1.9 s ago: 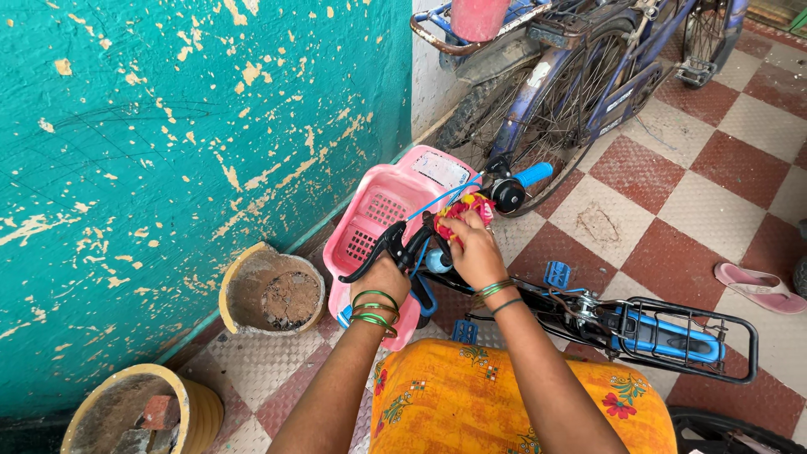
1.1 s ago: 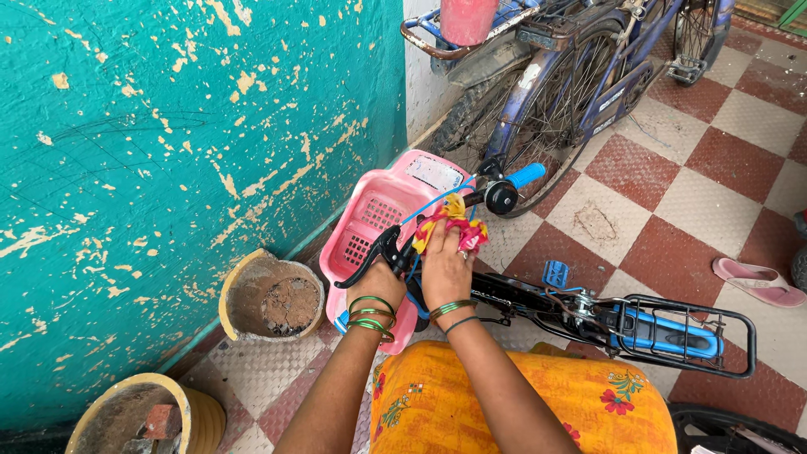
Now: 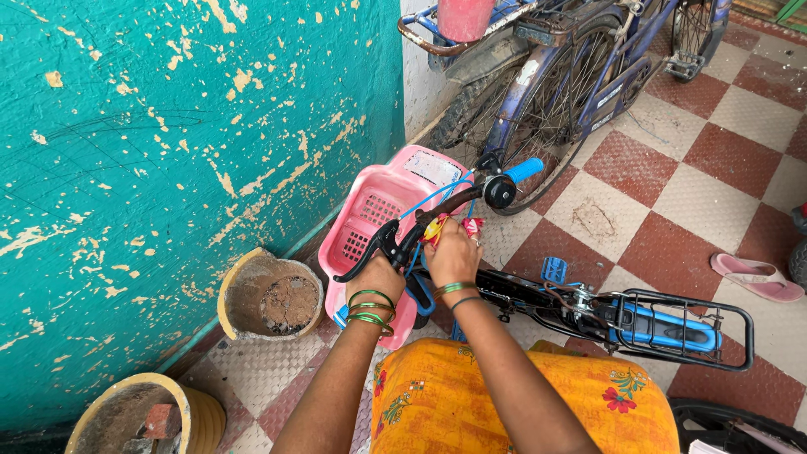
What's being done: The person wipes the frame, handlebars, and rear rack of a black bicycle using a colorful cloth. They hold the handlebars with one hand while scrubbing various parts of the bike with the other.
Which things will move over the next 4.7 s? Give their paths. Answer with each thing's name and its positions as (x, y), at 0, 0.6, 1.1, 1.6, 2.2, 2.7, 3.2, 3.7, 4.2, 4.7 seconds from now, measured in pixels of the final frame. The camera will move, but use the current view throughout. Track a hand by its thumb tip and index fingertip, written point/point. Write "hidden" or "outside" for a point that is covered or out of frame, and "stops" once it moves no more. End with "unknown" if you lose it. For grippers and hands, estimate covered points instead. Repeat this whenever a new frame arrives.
pink and yellow cloth: (449, 230) (445, 228) (478, 249) (462, 267) (538, 289) (463, 270) (508, 284) (523, 293) (441, 270) (533, 299)
left hand: (399, 270)/(381, 264) (394, 270)/(381, 264) (395, 271)/(383, 264) (394, 270)/(379, 262) (387, 268)/(371, 266) (387, 270)/(370, 267) (384, 268)/(369, 266) (385, 259)/(370, 258) stops
right hand: (429, 247)/(447, 228) (428, 246)/(444, 223) (491, 238)/(486, 241) (439, 289)/(457, 254) (530, 300)/(536, 285) (454, 293)/(458, 263) (490, 291)/(504, 266) (505, 314)/(517, 283) (433, 299)/(436, 266) (511, 309)/(535, 290)

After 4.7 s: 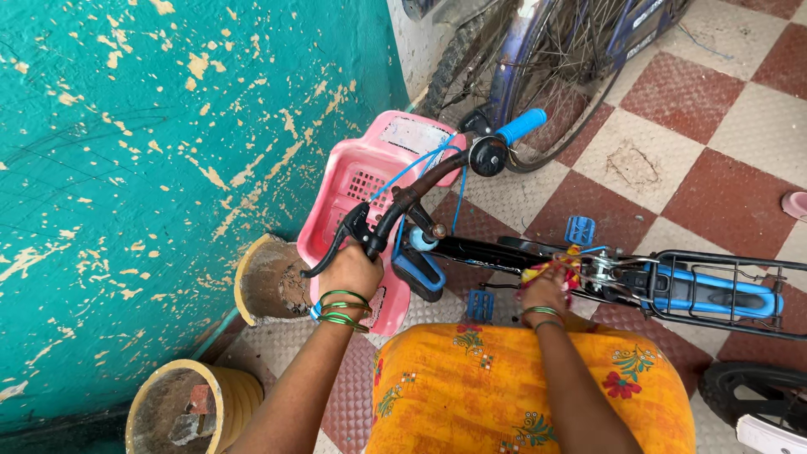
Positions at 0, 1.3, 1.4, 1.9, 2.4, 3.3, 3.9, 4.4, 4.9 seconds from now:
pink and yellow cloth: (555, 271) (459, 240) (486, 249) (552, 270) (468, 246) (598, 268) (582, 255) (602, 260) (595, 264)
right hand: (530, 284)/(558, 261) (449, 274)/(454, 235) (475, 277)/(480, 235) (532, 283)/(550, 255) (465, 275)/(459, 238) (584, 292)/(590, 260) (571, 284)/(571, 251) (599, 267)/(612, 249) (587, 284)/(584, 260)

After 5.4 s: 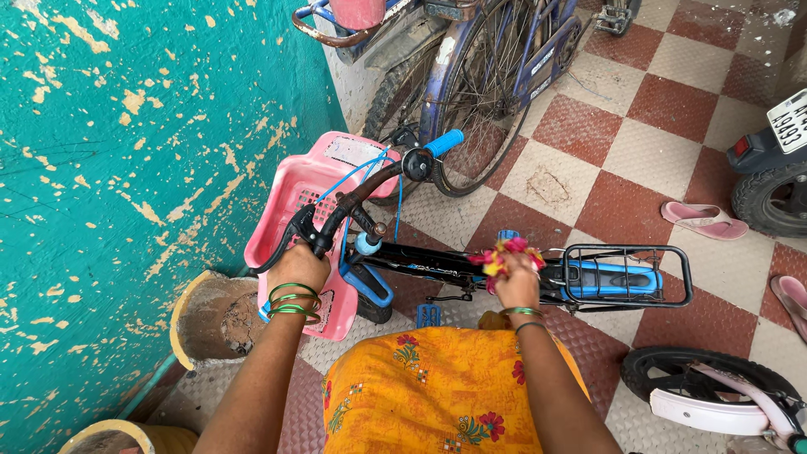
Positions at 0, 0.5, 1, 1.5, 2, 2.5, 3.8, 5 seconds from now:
pink and yellow cloth: (506, 259) (502, 257) (549, 261) (506, 255) (544, 254) (509, 258) (591, 252) (523, 254)
right hand: (505, 273)/(501, 251) (502, 273)/(498, 253) (540, 265)/(554, 249) (503, 273)/(500, 248) (538, 262)/(564, 242) (513, 272)/(513, 250) (566, 258)/(596, 245) (516, 273)/(524, 255)

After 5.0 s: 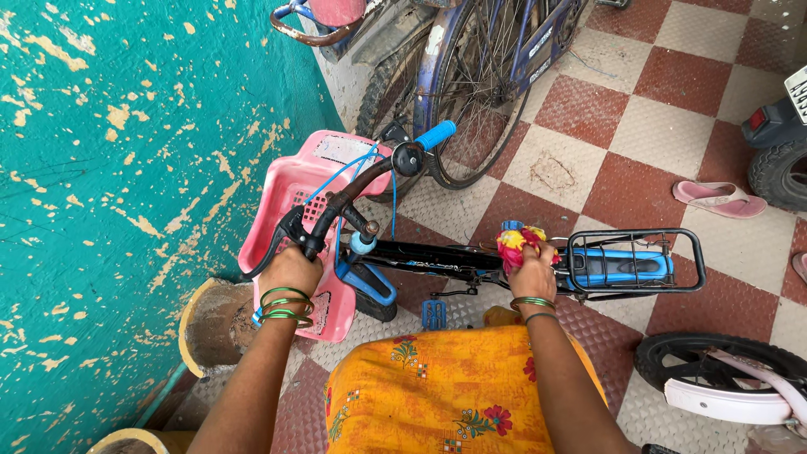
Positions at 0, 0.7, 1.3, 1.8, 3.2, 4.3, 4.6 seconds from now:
pink and yellow cloth: (523, 247) (534, 246) (517, 251) (629, 282) (657, 283) (658, 283) (664, 277)
left hand: (316, 259)/(303, 258) (316, 258)/(303, 257) (316, 258)/(301, 259) (314, 266)/(294, 265) (323, 281)/(303, 266) (561, 291)/(570, 231) (547, 281)/(549, 247)
right hand: (517, 267)/(524, 248) (523, 266)/(539, 242) (515, 270)/(522, 251) (632, 279)/(644, 274) (621, 311)/(634, 279) (621, 307)/(636, 278) (640, 298)/(646, 270)

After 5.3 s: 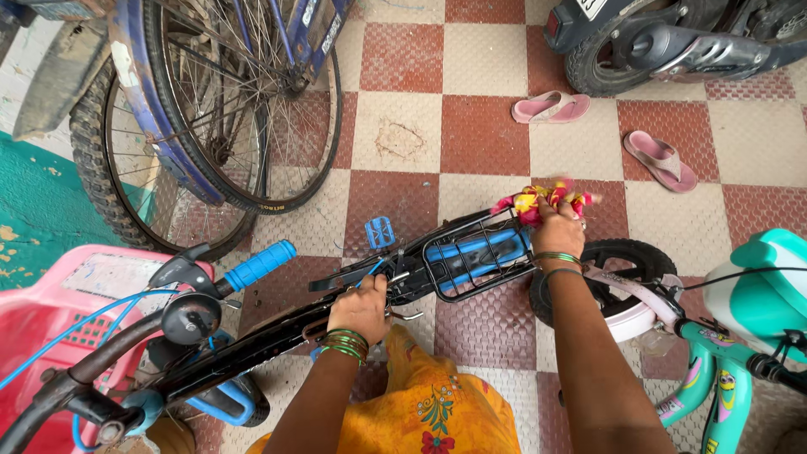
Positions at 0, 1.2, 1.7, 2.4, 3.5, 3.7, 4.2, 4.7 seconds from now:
pink and yellow cloth: (543, 203) (484, 273) (481, 267) (485, 254) (483, 252) (436, 234) (549, 209) (493, 270)
right hand: (543, 226)/(539, 198) (506, 302)/(486, 281) (484, 295)/(472, 267) (469, 271)/(468, 266) (470, 270)/(466, 256) (440, 263)/(423, 242) (541, 237)/(542, 217) (476, 299)/(471, 279)

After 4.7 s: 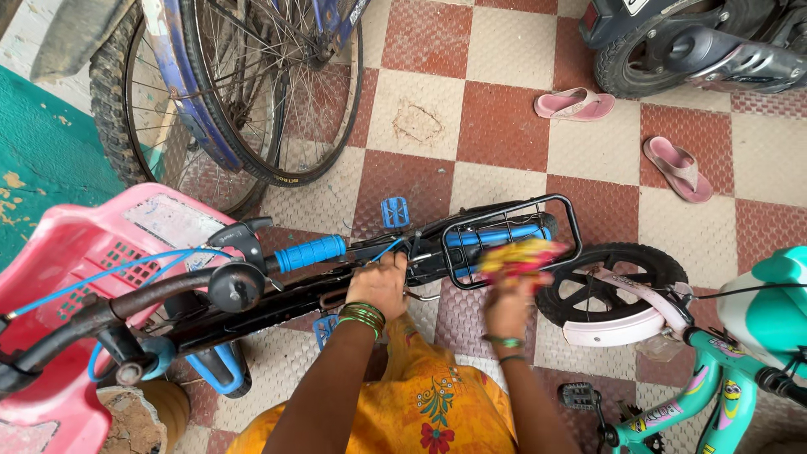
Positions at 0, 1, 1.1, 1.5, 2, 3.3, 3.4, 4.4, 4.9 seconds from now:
pink and yellow cloth: (518, 261) (519, 218) (488, 230) (577, 226) (539, 231) (473, 215) (443, 228) (556, 254) (493, 273)
right hand: (499, 288)/(495, 268) (497, 251)/(501, 233) (477, 269)/(471, 242) (564, 252)/(560, 238) (538, 265)/(540, 261) (467, 246)/(466, 241) (443, 259)/(438, 253) (530, 283)/(536, 259) (503, 302)/(496, 290)

